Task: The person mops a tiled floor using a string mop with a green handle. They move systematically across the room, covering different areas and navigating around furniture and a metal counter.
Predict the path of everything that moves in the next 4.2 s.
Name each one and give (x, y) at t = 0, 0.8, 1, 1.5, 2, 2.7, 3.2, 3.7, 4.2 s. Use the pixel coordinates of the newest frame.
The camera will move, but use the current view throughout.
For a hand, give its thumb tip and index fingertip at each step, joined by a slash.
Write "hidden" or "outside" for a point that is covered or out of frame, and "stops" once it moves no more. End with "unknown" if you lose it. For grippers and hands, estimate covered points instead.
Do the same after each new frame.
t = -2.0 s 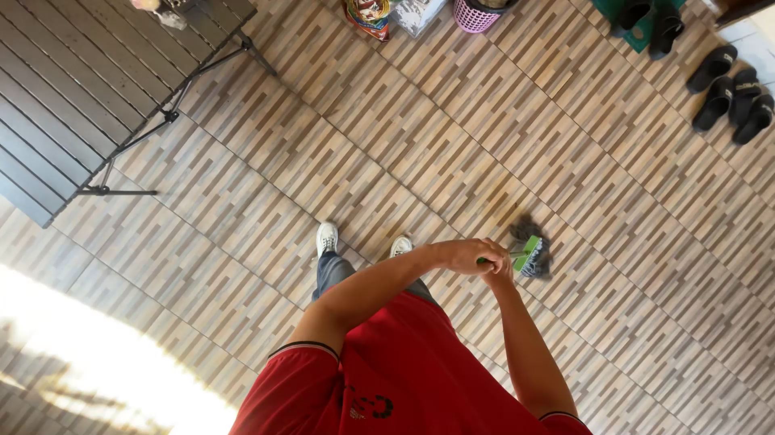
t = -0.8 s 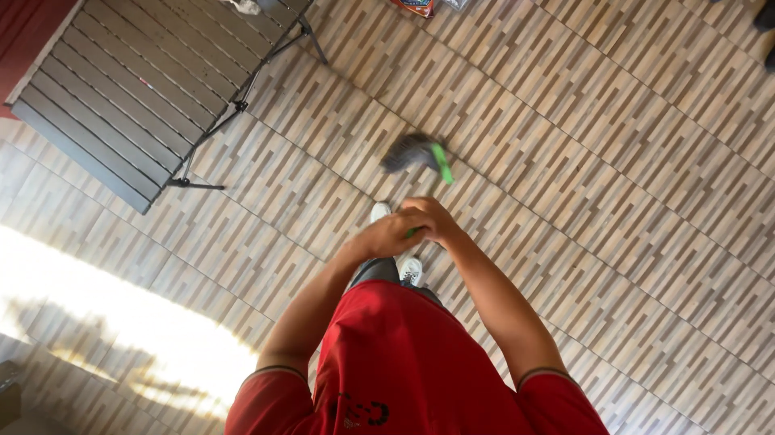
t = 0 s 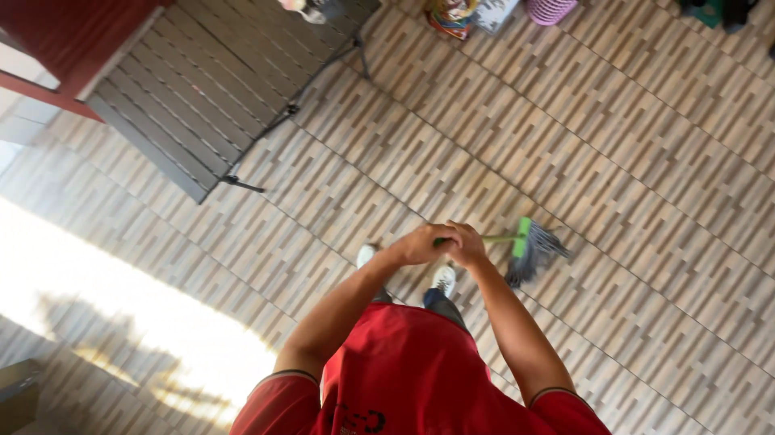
string mop with green handle: (518, 238) (365, 207) (418, 276) (485, 370) (252, 247) (360, 339) (379, 406) (118, 371) (109, 351)
left hand: (457, 245)/(465, 242) (359, 282)/(363, 278) (401, 319)/(406, 311) (422, 351)/(425, 346) (218, 321)/(222, 315) (317, 409)/(323, 400) (310, 428)/(311, 425) outside outside/(158, 433)
right hand: (446, 239)/(443, 225) (353, 264)/(357, 259) (394, 299)/(393, 295) (413, 336)/(413, 334) (218, 297)/(228, 295) (315, 377)/(334, 359) (326, 384)/(329, 387) outside (170, 411)/(180, 404)

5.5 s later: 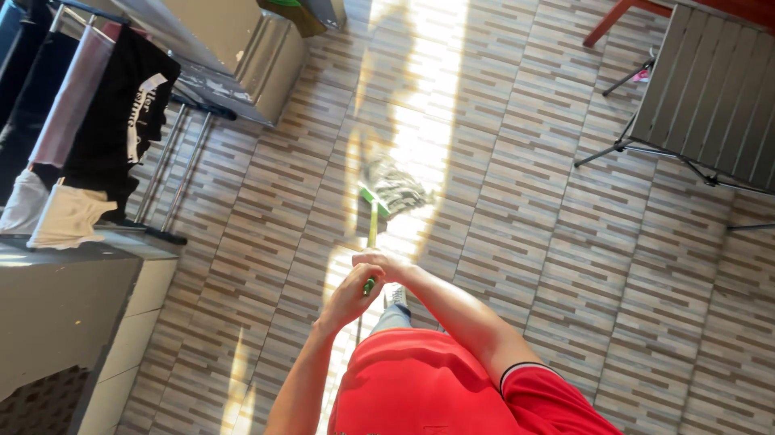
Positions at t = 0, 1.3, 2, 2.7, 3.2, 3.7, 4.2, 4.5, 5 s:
string mop with green handle: (374, 205) (603, 349) (424, 354) outside outside outside outside outside outside
left hand: (383, 282)/(386, 273) (526, 389)/(534, 387) outside outside outside outside outside outside outside
right hand: (360, 275)/(350, 262) (495, 356)/(501, 352) (406, 404)/(397, 391) outside outside outside outside outside outside

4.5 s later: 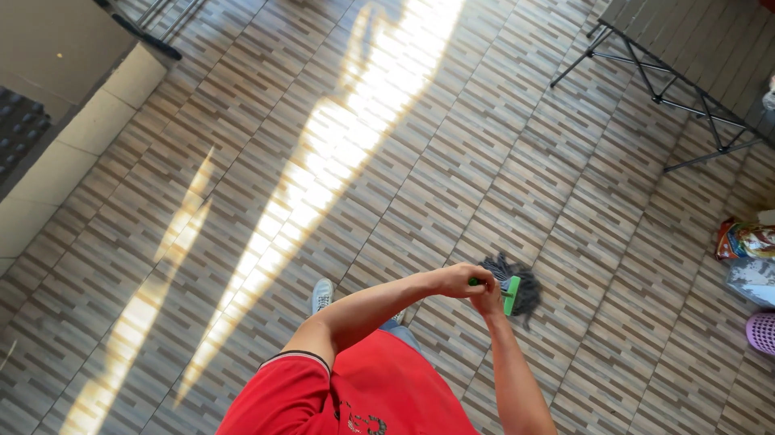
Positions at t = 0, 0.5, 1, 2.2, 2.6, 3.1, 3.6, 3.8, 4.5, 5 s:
string mop with green handle: (510, 294) (334, 224) (277, 224) (254, 350) (217, 355) outside outside outside outside outside
left hand: (486, 288)/(494, 290) (307, 264)/(315, 259) (299, 299)/(301, 296) (183, 417)/(188, 415) outside/(184, 434) outside outside outside outside outside
right hand: (470, 284)/(466, 279) (311, 257)/(307, 239) (297, 279)/(298, 278) (205, 377)/(203, 360) (189, 405)/(189, 391) outside outside outside outside outside

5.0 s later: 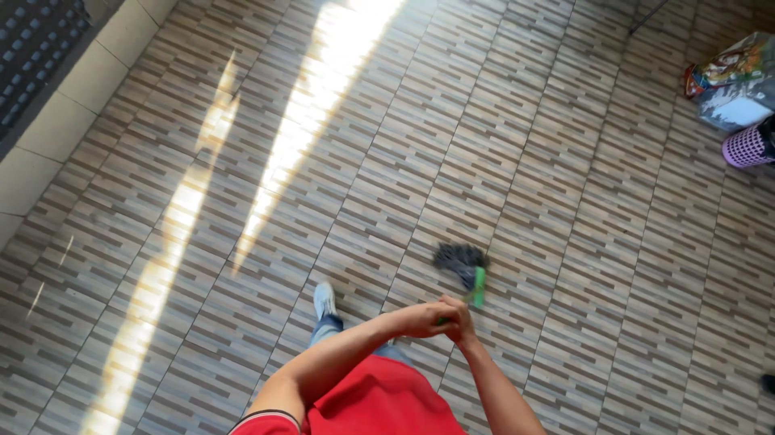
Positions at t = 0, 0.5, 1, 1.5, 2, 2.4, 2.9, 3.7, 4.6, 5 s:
string mop with green handle: (475, 285) (461, 305) (249, 282) (358, 344) outside (356, 432) (168, 427) outside outside outside
left hand: (456, 327)/(457, 324) (394, 337)/(399, 334) (251, 353)/(256, 342) (345, 418)/(352, 410) outside outside outside outside outside outside
right hand: (430, 315)/(433, 305) (387, 320)/(386, 314) (239, 335)/(239, 320) (332, 377)/(334, 367) outside outside/(319, 433) outside outside outside outside

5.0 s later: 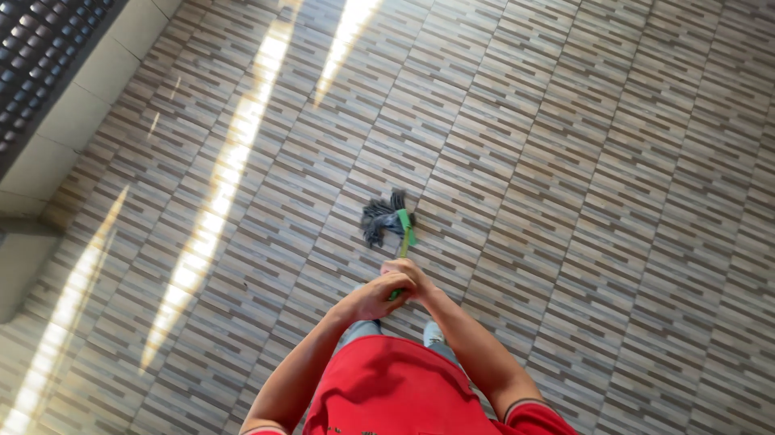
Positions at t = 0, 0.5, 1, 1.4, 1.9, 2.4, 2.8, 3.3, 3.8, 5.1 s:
string mop with green handle: (406, 228) (576, 336) (534, 328) (406, 319) (530, 388) outside outside outside outside outside
left hand: (412, 295)/(414, 296) (564, 357)/(570, 358) (485, 376)/(491, 374) outside/(389, 432) outside outside outside outside outside outside
right hand: (384, 281)/(388, 279) (527, 339)/(528, 335) (464, 350)/(467, 348) (357, 402)/(359, 397) (434, 432)/(443, 427) outside outside outside outside outside

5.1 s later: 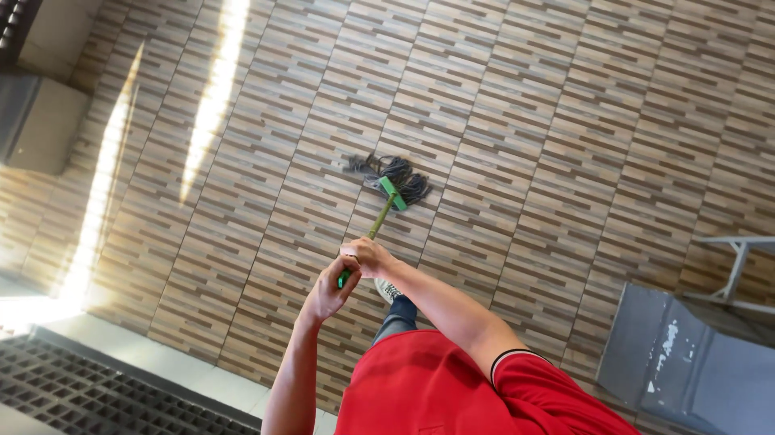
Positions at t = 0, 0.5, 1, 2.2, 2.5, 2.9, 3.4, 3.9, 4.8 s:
string mop with green handle: (391, 198) (544, 281) (623, 382) outside outside outside outside (147, 387) (267, 358)
left hand: (363, 273)/(362, 266) (522, 348)/(523, 338) (570, 370)/(576, 370) outside outside outside outside (202, 370)/(203, 367) (224, 289)/(230, 289)
right hand: (348, 265)/(350, 259) (481, 320)/(486, 318) (547, 360)/(549, 361) outside outside outside (418, 387)/(423, 399) (239, 343)/(240, 352) (275, 272)/(278, 279)

